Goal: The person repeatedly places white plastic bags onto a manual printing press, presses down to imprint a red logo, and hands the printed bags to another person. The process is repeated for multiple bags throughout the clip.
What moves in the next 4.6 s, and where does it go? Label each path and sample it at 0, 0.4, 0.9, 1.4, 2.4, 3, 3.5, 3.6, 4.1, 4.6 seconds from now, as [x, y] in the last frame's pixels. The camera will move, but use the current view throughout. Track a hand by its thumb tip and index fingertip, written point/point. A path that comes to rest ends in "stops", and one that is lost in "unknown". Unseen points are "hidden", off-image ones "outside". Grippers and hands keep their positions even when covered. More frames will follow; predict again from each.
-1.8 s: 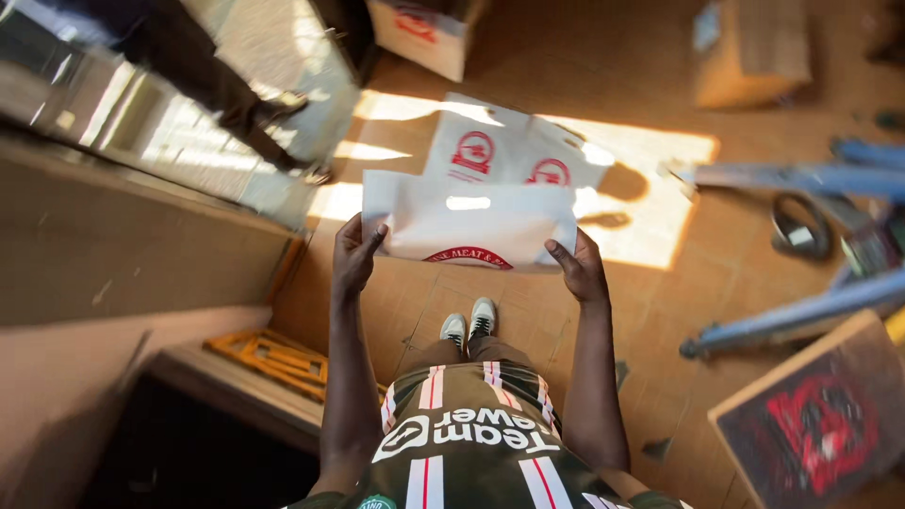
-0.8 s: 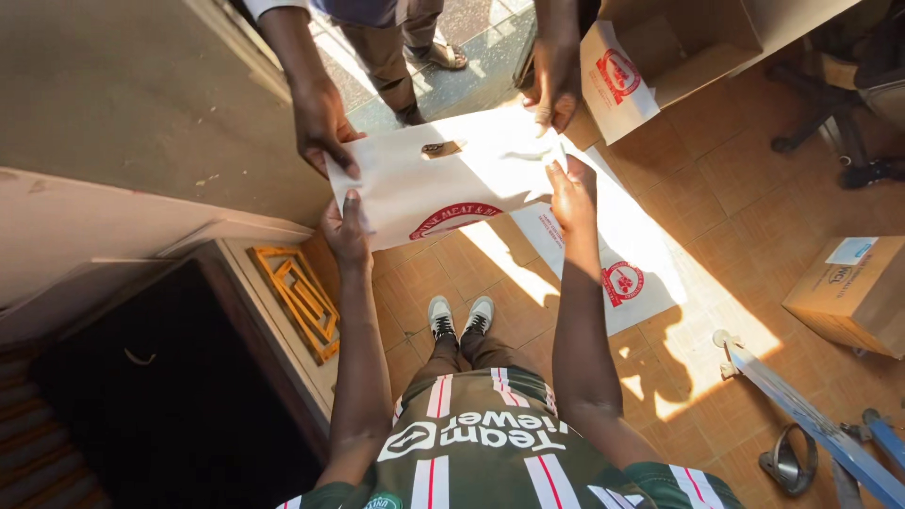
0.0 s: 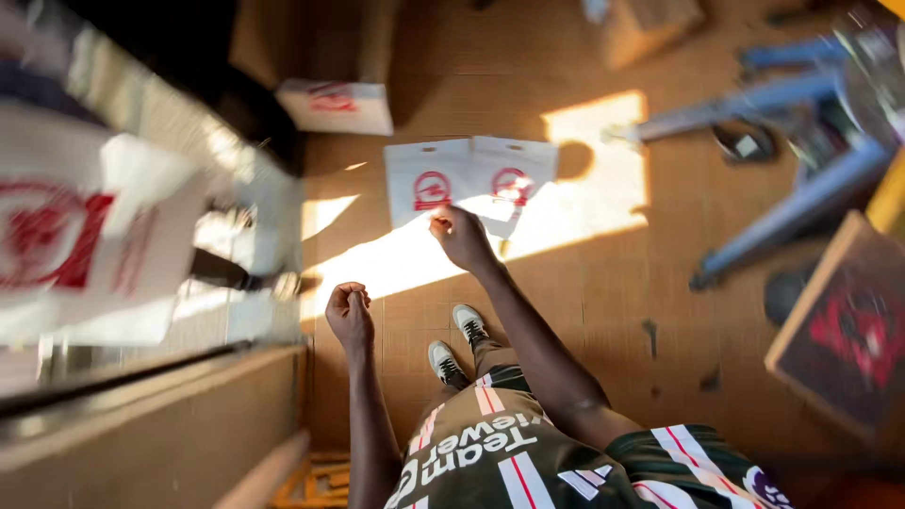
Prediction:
white bag with red logo: hidden hidden hidden hidden outside outside [873, 355] [871, 353] [855, 371] [815, 392]
left hand: [359, 293]/[364, 290] [544, 303]/[553, 300] [733, 362]/[742, 361] [797, 341]/[807, 342] [857, 405]/[863, 404] [833, 403]/[834, 390] [720, 335]/[709, 323] [717, 341]/[709, 324] [731, 345]/[717, 327] [728, 334]/[715, 319]
right hand: [430, 224]/[429, 220] [611, 296]/[609, 289] [824, 378]/[817, 373] [879, 434]/[880, 429] outside outside [869, 426]/[868, 421] [851, 422]/[851, 417] [859, 433]/[860, 427] [851, 439]/[854, 431]

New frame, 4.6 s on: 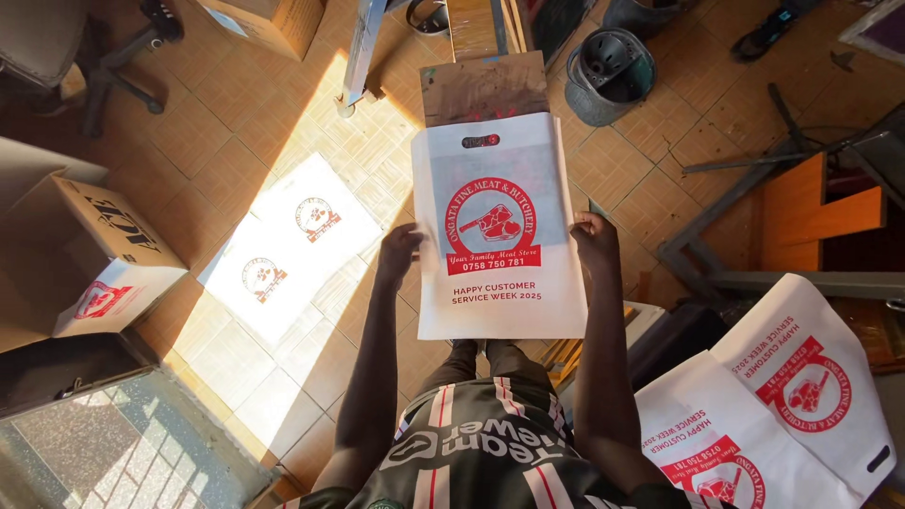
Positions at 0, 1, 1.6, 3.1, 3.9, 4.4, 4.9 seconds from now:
white bag with red logo: [495, 229] [503, 286] [501, 291] outside outside outside hidden
left hand: [424, 234]/[418, 225] [424, 264]/[425, 249] [437, 284]/[438, 275] outside outside [197, 430]/[195, 428] [336, 294]/[338, 292]
right hand: [569, 229]/[573, 217] [566, 244]/[566, 236] [569, 282]/[566, 277] [24, 486]/[63, 479] outside/[2, 491] [205, 383]/[205, 383] [350, 264]/[352, 260]

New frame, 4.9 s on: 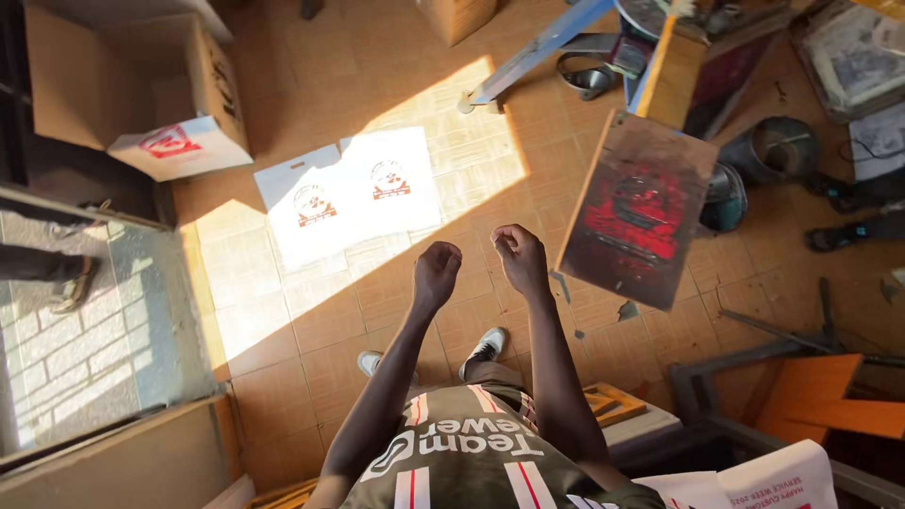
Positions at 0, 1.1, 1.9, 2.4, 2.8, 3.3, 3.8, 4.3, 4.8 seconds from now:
white bag with red logo: hidden hidden [866, 244] [689, 222] [647, 218] [631, 256] [614, 285] [618, 295] [614, 294]
left hand: [459, 257]/[460, 256] [549, 235]/[557, 231] [655, 269]/[653, 263] [575, 256]/[555, 246] [538, 256]/[526, 232] [548, 263]/[525, 250] [535, 283]/[528, 270] [540, 243]/[534, 231] [548, 245]/[541, 235]
right hand: [493, 239]/[492, 236] [602, 259]/[600, 255] [694, 286]/[690, 282] [719, 290]/[719, 282] [685, 291]/[689, 282] [690, 314]/[687, 311] [664, 317]/[669, 319] [675, 291]/[678, 291] [676, 279]/[681, 276]

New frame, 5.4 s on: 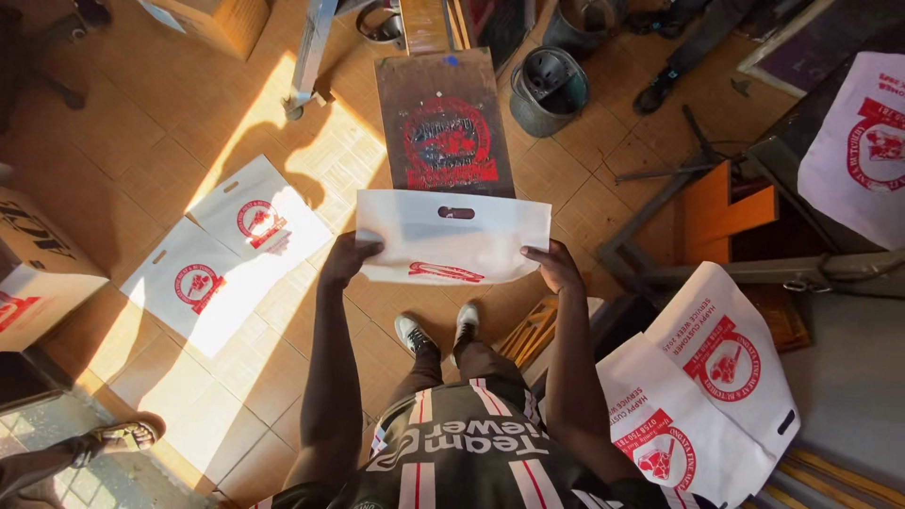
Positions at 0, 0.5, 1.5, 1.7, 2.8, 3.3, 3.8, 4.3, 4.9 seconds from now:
white bag with red logo: [451, 238] [377, 305] outside outside outside hidden hidden hidden hidden
wooden press platen with red and blue stains: [444, 139] [444, 139] [444, 139] [444, 139] [444, 139] [444, 139] [439, 139] [441, 145] [378, 143]
left hand: [387, 249]/[381, 243] [312, 335]/[306, 331] outside outside [153, 432]/[150, 430] [309, 290]/[312, 283] [398, 218]/[402, 206] [458, 230]/[456, 208] [456, 232]/[467, 214]
right hand: [516, 249]/[521, 237] [466, 274]/[460, 262] outside/[13, 478] outside [186, 363]/[190, 360] [367, 222]/[367, 220] [476, 191]/[475, 185] [483, 217]/[495, 202] [465, 218]/[455, 215]

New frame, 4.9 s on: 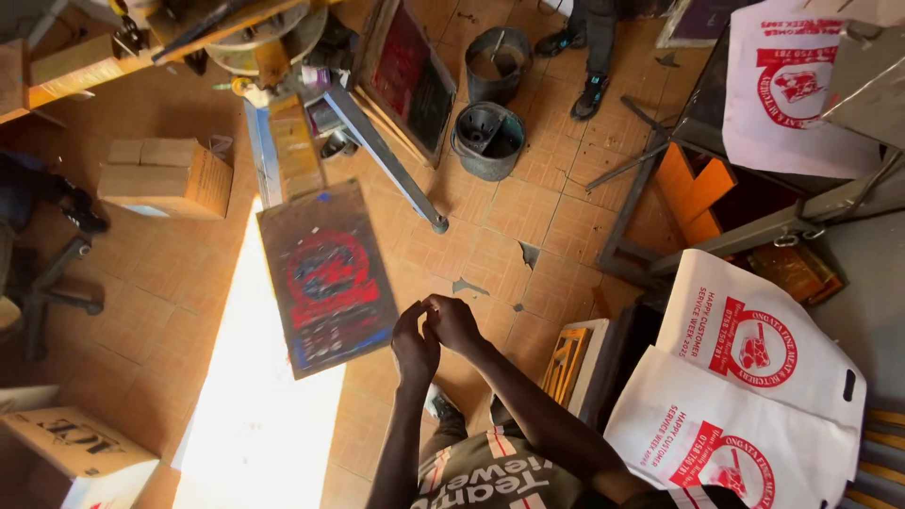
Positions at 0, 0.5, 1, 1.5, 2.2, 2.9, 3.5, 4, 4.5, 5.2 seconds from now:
white bag with red logo: hidden [545, 15] [545, 15] [406, 237] [386, 301] [400, 353] [399, 371] [398, 373] [307, 450] outside
left hand: [424, 328]/[428, 308] [434, 313]/[440, 300] [457, 300]/[462, 293] [373, 330]/[373, 325] [355, 351]/[345, 342] [350, 377]/[351, 369] [358, 366]/[347, 342] [360, 402]/[358, 391] [292, 493]/[275, 485] outside
right hand: [429, 311]/[420, 311] [442, 304]/[433, 302] [464, 293]/[458, 291] [497, 248]/[498, 240] [470, 304]/[470, 300] [475, 311]/[477, 311] [469, 321]/[471, 319] [480, 362]/[473, 349] [387, 370]/[380, 360] outside

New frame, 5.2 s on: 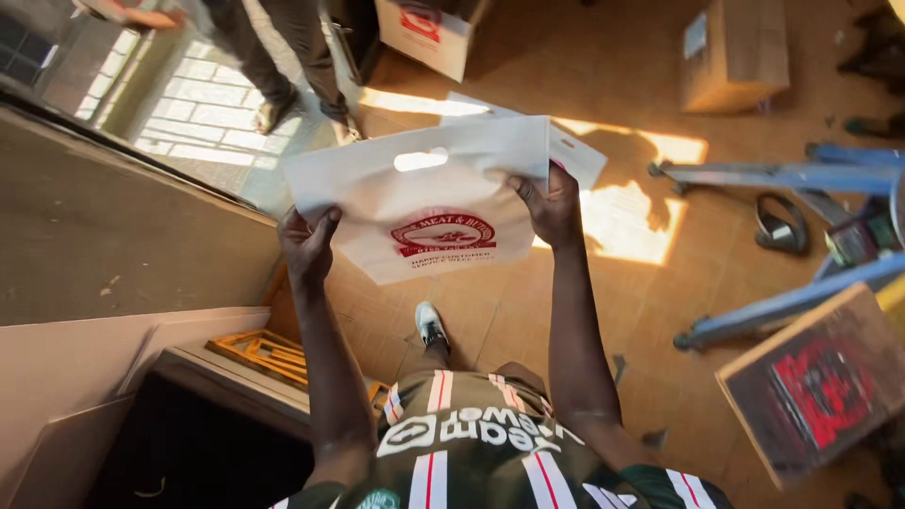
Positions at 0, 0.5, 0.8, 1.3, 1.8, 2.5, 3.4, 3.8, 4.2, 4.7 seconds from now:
white bag with red logo: [424, 198] [335, 140] [320, 126] [128, 23] hidden hidden hidden hidden hidden hidden
wooden press platen with red stains: [820, 385] [820, 385] [820, 385] [820, 385] [820, 385] [820, 385] [803, 368] [799, 374] [795, 368] [795, 367]
left hand: [339, 209]/[332, 205] [224, 142]/[235, 159] [214, 144]/[225, 157] [327, 194]/[328, 197] [540, 237]/[546, 234] [746, 401]/[747, 396] [729, 384]/[748, 368] [755, 389]/[774, 347] [768, 376]/[767, 325] [757, 380]/[741, 336]
right hand: [509, 176]/[512, 167] [413, 74]/[414, 93] [399, 65]/[406, 87] [457, 156]/[458, 157] [608, 244]/[607, 239] [784, 427]/[782, 421] [776, 435]/[802, 452] [771, 384]/[800, 403] [790, 422]/[818, 443] [804, 418]/[833, 440]

